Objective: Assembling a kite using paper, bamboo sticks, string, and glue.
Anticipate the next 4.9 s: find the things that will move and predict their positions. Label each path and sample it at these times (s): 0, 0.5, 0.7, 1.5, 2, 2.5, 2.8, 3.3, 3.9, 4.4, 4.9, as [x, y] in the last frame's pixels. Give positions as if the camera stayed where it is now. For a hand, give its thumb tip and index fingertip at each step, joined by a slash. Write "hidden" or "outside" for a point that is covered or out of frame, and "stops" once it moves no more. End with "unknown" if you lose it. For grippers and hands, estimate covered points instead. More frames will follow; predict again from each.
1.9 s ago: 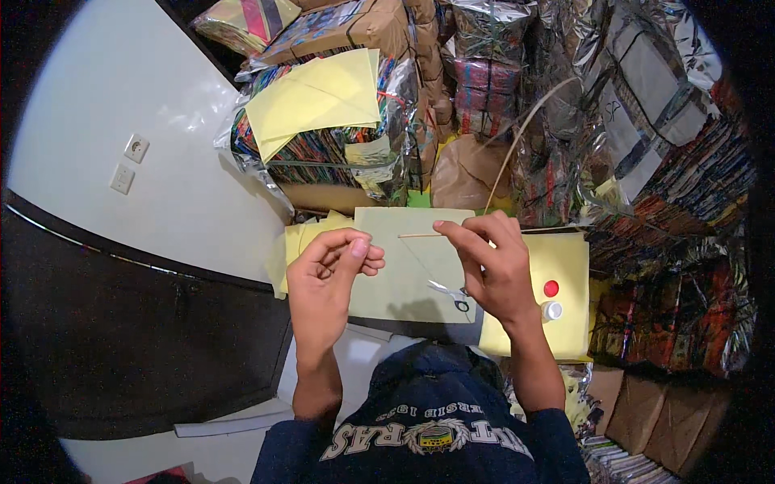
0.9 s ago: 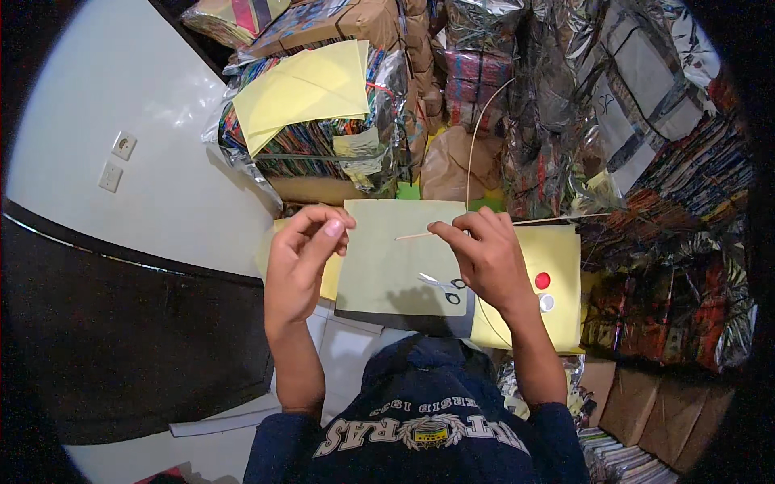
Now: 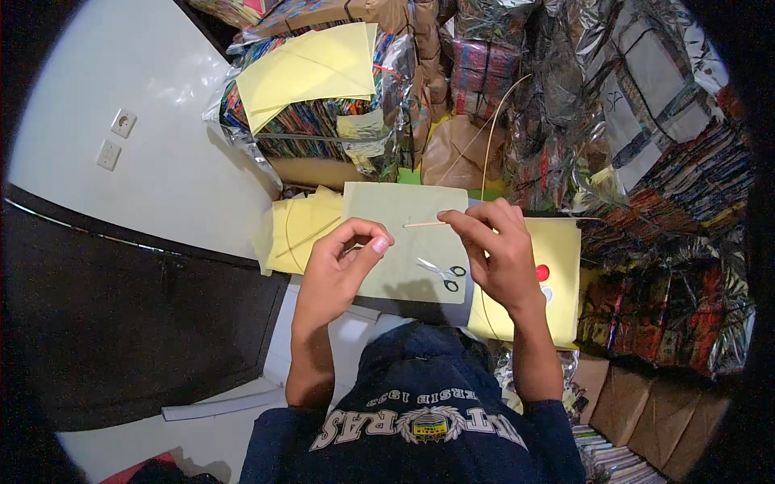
bamboo kite frame: [482, 219] [482, 225] [481, 225] [484, 221] [483, 222] [480, 224] [471, 233] [470, 236] [473, 238] [466, 241] [466, 249]
thin string: [398, 234] [402, 237] [400, 237] [408, 237] [410, 238] [404, 241] [398, 242] [397, 252] [401, 256] [410, 257] [419, 266]
left hand: [384, 241]/[386, 240] [391, 244]/[393, 243] [388, 241]/[390, 241] [395, 250]/[396, 246] [396, 253]/[397, 249] [391, 252]/[391, 249] [384, 251]/[383, 246] [374, 255]/[379, 248] [392, 245]/[390, 232] [399, 251]/[397, 238] [412, 269]/[411, 262]
right hand: [465, 232]/[447, 216] [468, 238]/[449, 221] [468, 241]/[449, 221] [471, 236]/[449, 218] [470, 236]/[449, 219] [466, 240]/[443, 222] [466, 253]/[423, 225] [454, 259]/[424, 236] [450, 262]/[432, 249] [454, 264]/[432, 253] [451, 269]/[432, 260]

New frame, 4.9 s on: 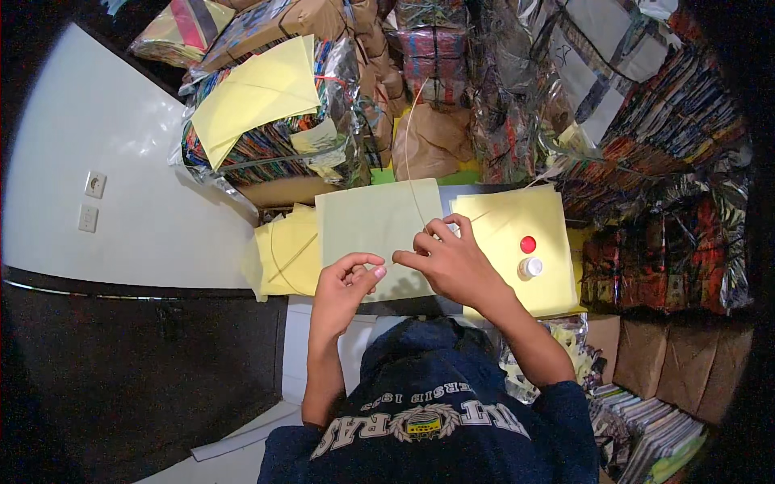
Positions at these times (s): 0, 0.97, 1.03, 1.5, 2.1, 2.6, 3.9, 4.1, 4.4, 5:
bamboo kite frame: [434, 240] [423, 235] [424, 236] [395, 222] [381, 209] [452, 256] [476, 250] [473, 249] [469, 248] [464, 249]
thin string: [390, 266] [387, 272] [387, 272] hidden hidden hidden [411, 258] [409, 257] [405, 255] [402, 258]
left hand: [383, 271]/[382, 263] [380, 276]/[378, 277] [380, 276]/[379, 278] [352, 274]/[355, 272] [338, 257]/[341, 256] [393, 266]/[395, 267] [405, 262]/[410, 265] [403, 262]/[407, 263] [400, 261]/[404, 264] [396, 263]/[401, 265]
right hand: [422, 263]/[400, 258] [414, 267]/[397, 258] [410, 267]/[395, 256] [533, 209]/[531, 190] [614, 241]/[615, 227] [421, 273]/[408, 263] [418, 263]/[416, 252] [418, 261]/[415, 250] [414, 258]/[411, 247] [411, 260]/[409, 252]

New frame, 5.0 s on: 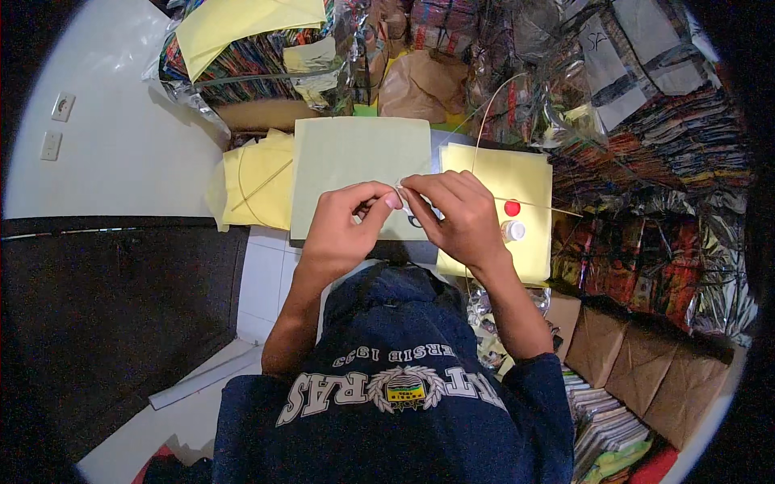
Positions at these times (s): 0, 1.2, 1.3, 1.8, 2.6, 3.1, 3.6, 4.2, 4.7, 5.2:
thin string: [400, 192] [403, 202] [402, 202] [402, 201] [403, 196] [404, 205] [401, 208] stops
left hand: [391, 197]/[395, 200] [392, 208]/[394, 217] [392, 208]/[394, 216] [394, 208]/[394, 217] [397, 193]/[393, 199] [400, 215]/[396, 220] [392, 215]/[389, 224] [385, 210]/[385, 220] [384, 220]/[386, 223] [389, 223]/[389, 227]
right hand: [410, 196]/[410, 186] [416, 201]/[416, 191] [416, 201]/[414, 191] [414, 203]/[413, 190] [419, 215]/[414, 201] [417, 204]/[416, 192] [414, 210]/[418, 200] [416, 215]/[409, 200] stops

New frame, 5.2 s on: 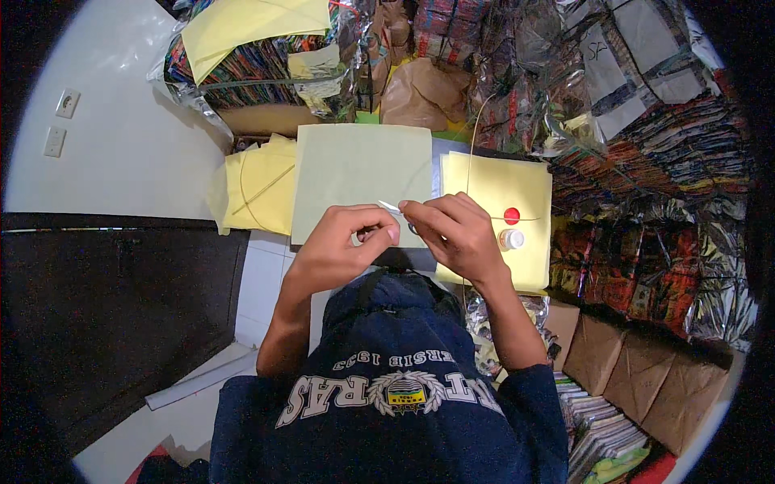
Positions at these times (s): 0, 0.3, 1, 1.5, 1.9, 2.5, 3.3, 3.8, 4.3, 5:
thin string: [400, 219] [398, 216] [416, 202] [419, 209] [430, 201] [415, 187] [418, 196] [412, 200] [413, 198] [402, 198]
left hand: [390, 230]/[390, 234] [390, 211]/[389, 221] [415, 191]/[405, 191] [421, 200]/[420, 201] [434, 195]/[434, 198] [423, 166]/[428, 162] [411, 194]/[412, 190] [408, 207]/[411, 202] [413, 206]/[409, 197] [394, 192]/[385, 189]
right hand: [416, 225]/[407, 206] [418, 229]/[407, 215] [422, 228]/[420, 216] [416, 226]/[423, 217] [421, 226]/[426, 208] [423, 223]/[418, 209] stops

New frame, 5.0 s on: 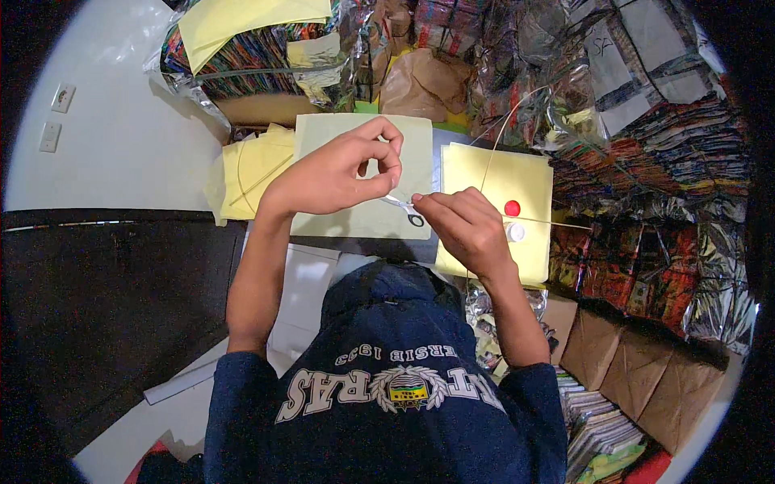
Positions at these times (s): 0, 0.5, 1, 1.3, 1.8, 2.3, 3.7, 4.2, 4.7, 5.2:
thin string: [404, 190] [396, 195] [403, 201] [404, 201] [401, 203] [404, 204] [409, 207] [416, 210] [416, 213] [416, 203]
left hand: [397, 183]/[388, 180] [374, 194]/[371, 188] [386, 224]/[385, 220] [394, 219]/[389, 222] [391, 216]/[387, 219] [396, 210]/[391, 212] [407, 202]/[401, 201] [409, 226]/[407, 222] [410, 233]/[408, 229] [392, 214]/[394, 198]
right hand: [432, 217]/[420, 201] [424, 211]/[421, 194] [424, 208]/[420, 191] [422, 207]/[419, 191] [424, 208]/[416, 194] [423, 213]/[420, 199] [431, 226]/[421, 213] [433, 213]/[430, 202] [436, 216]/[425, 201] [441, 212]/[435, 194]

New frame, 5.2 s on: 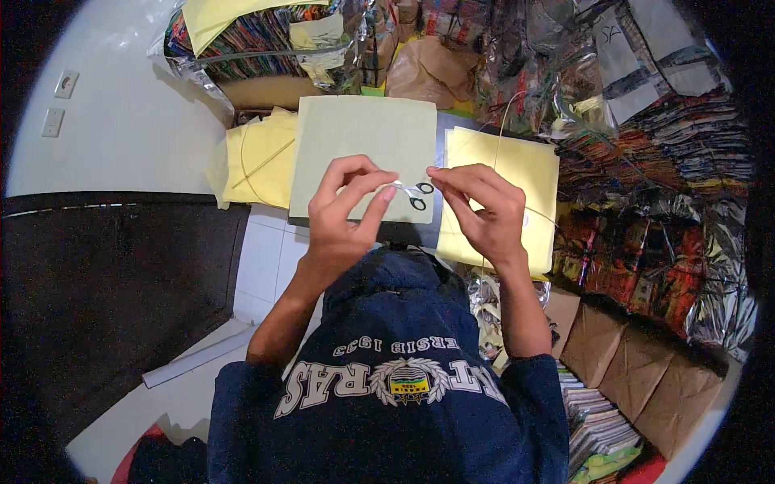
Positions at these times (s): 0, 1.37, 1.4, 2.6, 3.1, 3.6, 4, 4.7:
thin string: [413, 179] [434, 164] [433, 164] [441, 170] [444, 168] [444, 176] [441, 178] [439, 191]
left hand: [388, 190]/[390, 173] [394, 166]/[398, 145] [403, 165]/[408, 144] [429, 180]/[425, 169] [435, 184]/[430, 167] [438, 187]/[426, 178] [434, 185]/[425, 182] [431, 199]/[425, 187]
right hand: [439, 190]/[433, 170] [447, 174]/[441, 155] [446, 174]/[440, 155] [455, 175]/[448, 156] [459, 175]/[452, 156] [456, 176]/[451, 158] [452, 181]/[448, 161] [445, 187]/[452, 174]

